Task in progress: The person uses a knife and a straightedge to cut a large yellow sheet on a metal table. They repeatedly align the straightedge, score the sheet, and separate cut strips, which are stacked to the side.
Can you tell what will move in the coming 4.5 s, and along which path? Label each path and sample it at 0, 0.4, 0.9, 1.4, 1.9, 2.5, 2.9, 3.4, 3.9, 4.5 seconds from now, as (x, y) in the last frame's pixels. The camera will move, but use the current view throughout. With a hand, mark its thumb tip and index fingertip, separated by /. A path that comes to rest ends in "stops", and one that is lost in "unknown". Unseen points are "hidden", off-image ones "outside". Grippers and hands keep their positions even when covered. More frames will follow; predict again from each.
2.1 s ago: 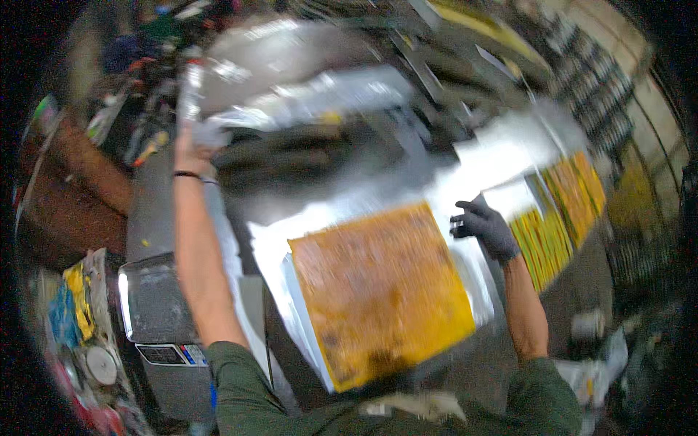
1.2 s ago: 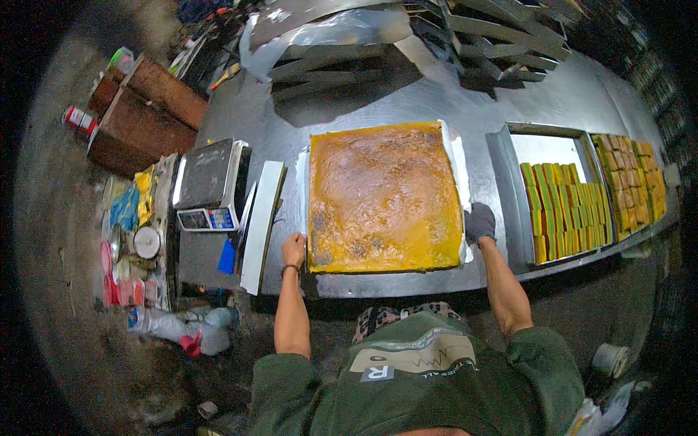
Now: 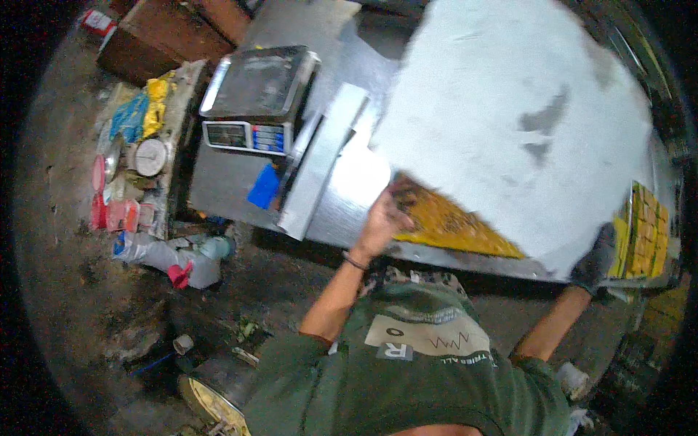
large yellow cake sheet: (447, 223) (474, 174) stops
worn white square board: (518, 131) (261, 100) (246, 94) stops
left hand: (405, 215)/(393, 192) (241, 162)/(244, 151) (213, 152)/(221, 152) (211, 246)/(215, 247) (282, 226)/(281, 231) (299, 212)/(295, 218) (302, 211)/(299, 217) (298, 212)/(296, 218) (311, 204)/(308, 210) (312, 206)/(310, 214)
right hand: (590, 207)/(592, 201) (392, 169)/(395, 157) (492, 187)/(498, 179) (513, 115)/(520, 113) (551, 230)/(550, 233) (539, 140)/(537, 137) (547, 235)/(542, 230) (537, 146)/(532, 121) (550, 198)/(547, 194) (552, 138)/(548, 130)

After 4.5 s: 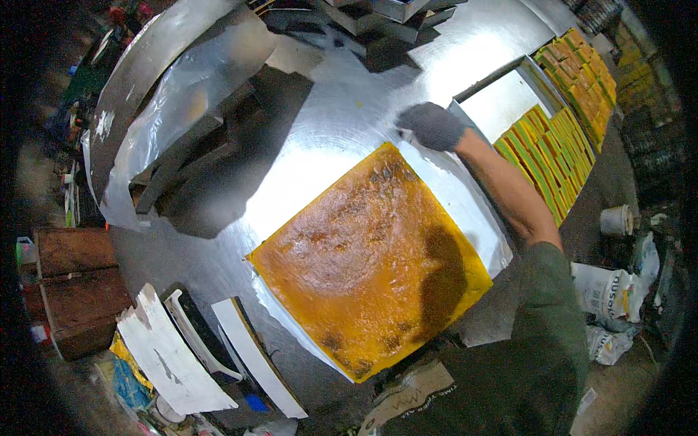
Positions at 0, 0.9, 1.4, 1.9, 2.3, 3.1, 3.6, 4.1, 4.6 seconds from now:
left hand: (290, 375)/(296, 373) (282, 370)/(288, 368) (281, 389)/(288, 386) (288, 405)/(295, 402) (293, 401)/(300, 399) (299, 405)/(308, 402) (310, 409)/(309, 409) (325, 414)/(326, 414) (325, 415)/(327, 418)
right hand: (413, 132)/(401, 125) (516, 273)/(515, 259) (453, 204)/(440, 185) (510, 283)/(498, 270) (480, 245)/(468, 238) (529, 266)/(533, 252) (272, 250)/(274, 225) (270, 267)/(265, 247) (267, 261)/(262, 249)

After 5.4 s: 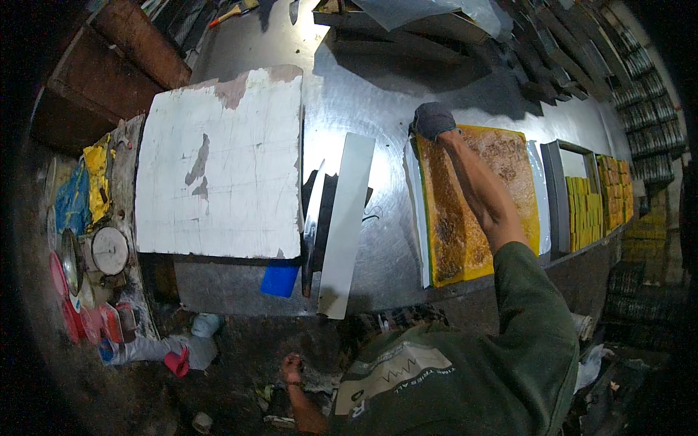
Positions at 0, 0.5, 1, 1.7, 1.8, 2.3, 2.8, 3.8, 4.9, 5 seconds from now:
long white straightedge: (346, 226) (346, 226) (346, 226) (346, 226) (346, 226) (346, 219) (340, 357) (298, 408) (430, 193) (432, 197)
long knife with dark handle: (312, 225) (312, 225) (312, 225) (312, 225) (312, 225) (312, 225) (312, 225) (311, 222) (514, 269) (514, 265)
small yellow cake crumb: hidden (431, 110) (352, 234) (352, 234) (352, 234) hidden hidden hidden hidden hidden
left hand: (293, 353)/(290, 359) (290, 349)/(290, 352) (296, 349)/(295, 348) (303, 341)/(300, 339) (310, 331)/(304, 327) (346, 280)/(321, 257) (367, 387)/(338, 392) (353, 429)/(316, 389) (450, 238)/(415, 216) (453, 238)/(415, 217)
right hand: (416, 126)/(423, 122) (433, 112)/(432, 113) (370, 183)/(368, 166) (385, 224)/(377, 214) (388, 252)/(377, 241) (358, 234)/(354, 224) (360, 276)/(359, 247) (289, 255)/(295, 261) (483, 309)/(488, 307) (485, 303)/(490, 300)

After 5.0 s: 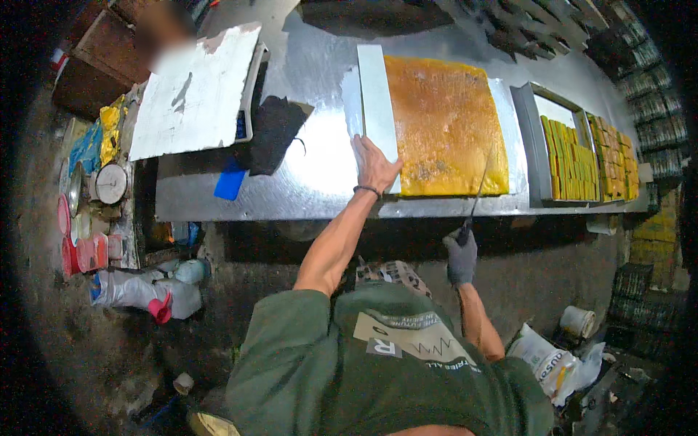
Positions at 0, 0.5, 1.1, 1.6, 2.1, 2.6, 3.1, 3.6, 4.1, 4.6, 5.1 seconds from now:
long white straightedge: (378, 117) (381, 119) (393, 123) (395, 122) (394, 121) (394, 121) (394, 120) (395, 125) (382, 129) (369, 130) (369, 132)
long knife with dark handle: (478, 196) (447, 171) (429, 167) (432, 167) (431, 165) (437, 164) (434, 163) (441, 169) (416, 103) (386, 73) (389, 71)
left hand: (402, 159)/(363, 136) (388, 109)/(357, 88) (407, 123)/(368, 91) (406, 122)/(367, 92) (407, 121)/(367, 91) (400, 117)/(371, 90) (400, 116)/(372, 91) (398, 120)/(372, 84) (392, 126)/(375, 86) (364, 120)/(367, 84) (361, 117)/(367, 84)
right hand: (446, 238)/(452, 236) (417, 211)/(424, 211) (400, 202)/(407, 205) (403, 206)/(411, 208) (404, 204)/(411, 207) (404, 201)/(411, 202) (402, 198)/(409, 201) (424, 198)/(431, 196) (412, 139)/(421, 124) (379, 106)/(387, 95) (381, 99)/(392, 87)

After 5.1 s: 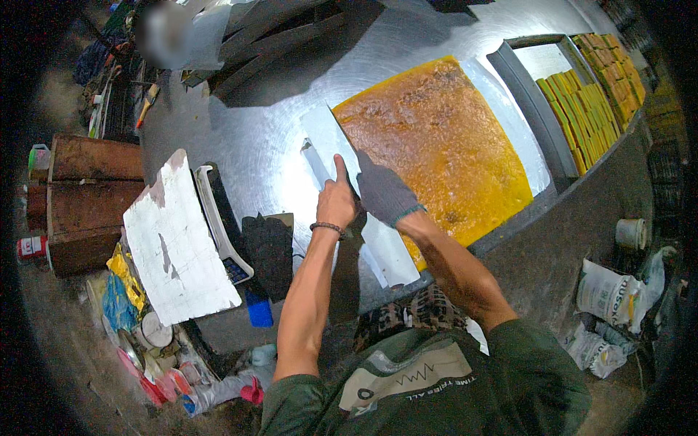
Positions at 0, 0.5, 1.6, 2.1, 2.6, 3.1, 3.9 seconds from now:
long knife with dark handle: (347, 140) (348, 141) (369, 179) (384, 207) (404, 244) (408, 247) (420, 275)
left hand: (346, 194)/(332, 154) (349, 196)/(331, 154) (357, 203)/(324, 152) (356, 200)/(323, 149) (353, 197)/(321, 148) stops
right hand: (355, 175)/(360, 150) (359, 186)/(362, 156) (387, 222)/(385, 201) (398, 247)/(396, 227) (412, 270)/(409, 251) (420, 286)/(419, 257) (433, 315)/(431, 285)

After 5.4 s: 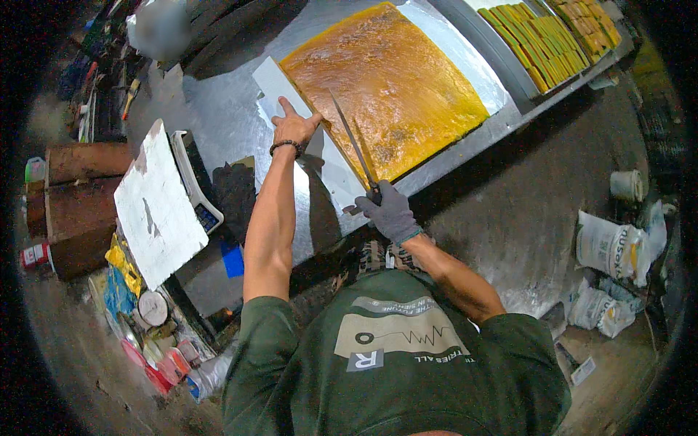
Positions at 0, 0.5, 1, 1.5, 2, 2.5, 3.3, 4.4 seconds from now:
long white straightedge: (312, 137) (331, 119) (343, 114) (342, 112) (346, 111) (349, 111) (349, 112) (339, 122)
long knife with dark handle: (356, 148) (387, 135) (416, 130) (415, 127) (418, 129) (421, 126) (417, 126) (317, 62)
left hand: (321, 116)/(277, 99) (341, 105)/(297, 88) (356, 102)/(310, 85) (358, 93)/(314, 84) (360, 96)/(314, 84) (363, 98)/(314, 80) (356, 109)/(317, 79) (334, 123)/(314, 86)
right hand: (360, 201)/(373, 199) (381, 190)/(394, 187) (398, 183)/(410, 184) (401, 177)/(409, 184) (403, 177)/(411, 180) (406, 177)/(415, 176) (408, 181)/(414, 181) (331, 88)/(330, 71)

